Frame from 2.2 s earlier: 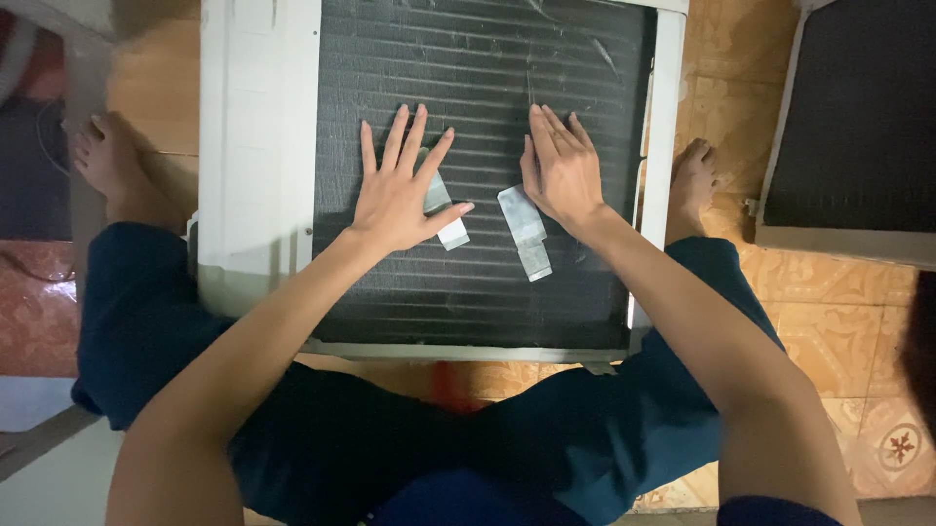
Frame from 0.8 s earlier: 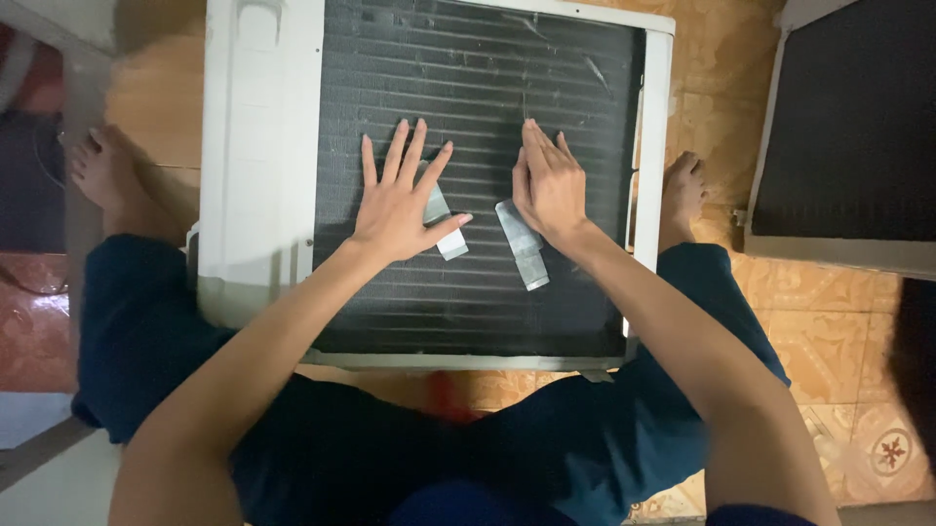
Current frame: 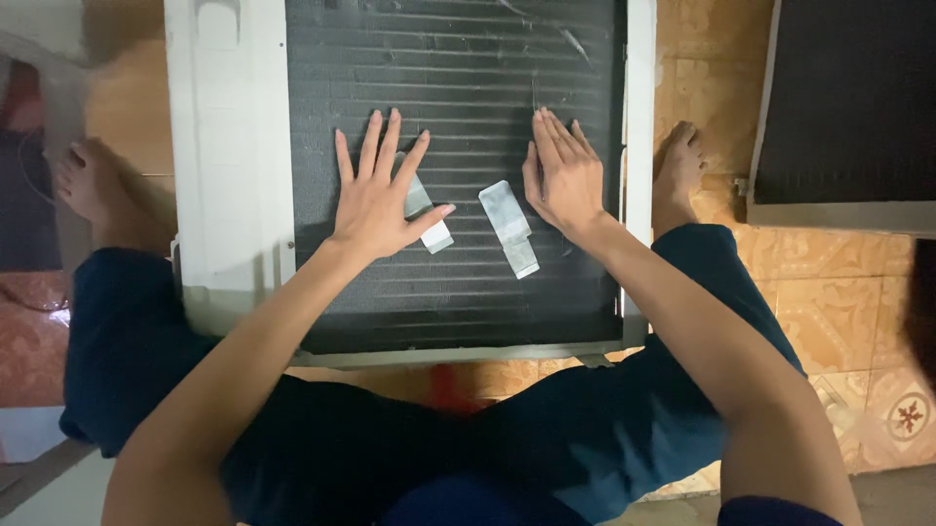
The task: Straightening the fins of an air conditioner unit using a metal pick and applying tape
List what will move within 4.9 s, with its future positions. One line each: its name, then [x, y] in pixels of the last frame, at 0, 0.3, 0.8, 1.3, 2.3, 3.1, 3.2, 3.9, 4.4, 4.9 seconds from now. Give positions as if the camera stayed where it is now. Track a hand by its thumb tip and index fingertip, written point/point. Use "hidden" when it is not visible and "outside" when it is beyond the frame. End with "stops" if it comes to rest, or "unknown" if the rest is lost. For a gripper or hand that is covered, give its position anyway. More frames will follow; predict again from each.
right hand: [532, 141]/[532, 111] [533, 143]/[532, 113] [532, 144]/[530, 114] [531, 146]/[530, 115] [530, 143]/[527, 108] [530, 149]/[527, 114] [529, 152]/[527, 118] [533, 160]/[530, 126] [554, 172]/[547, 145] [572, 160]/[569, 139]

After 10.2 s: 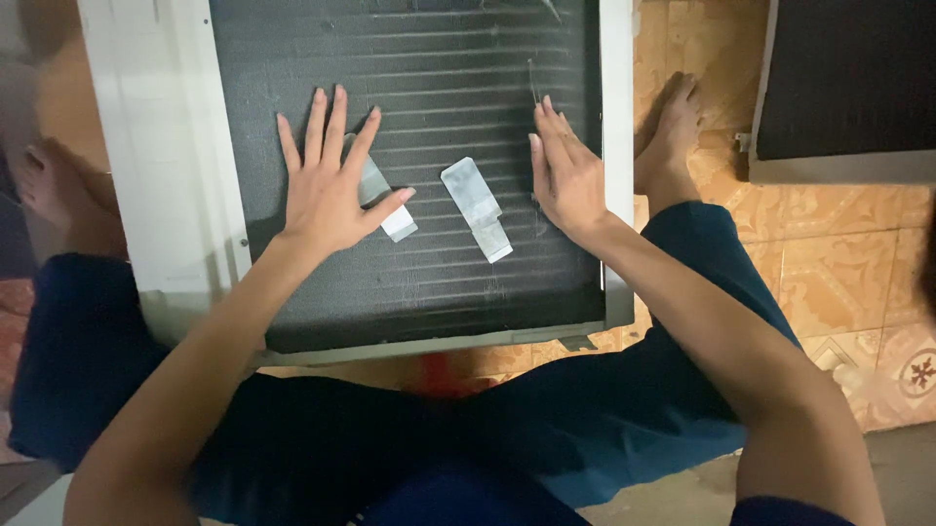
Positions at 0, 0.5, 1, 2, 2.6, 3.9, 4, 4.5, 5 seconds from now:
thin metal pick: [537, 98] [535, 98] [534, 97] [534, 94] [553, 192] [541, 130] stops
right hand: [535, 139]/[539, 110] [533, 137]/[538, 111] [534, 137]/[535, 112] [537, 135]/[538, 104] [536, 143]/[533, 114] [522, 101]/[536, 86] [521, 100]/[536, 83] [524, 91]/[527, 87] [524, 92]/[529, 88]

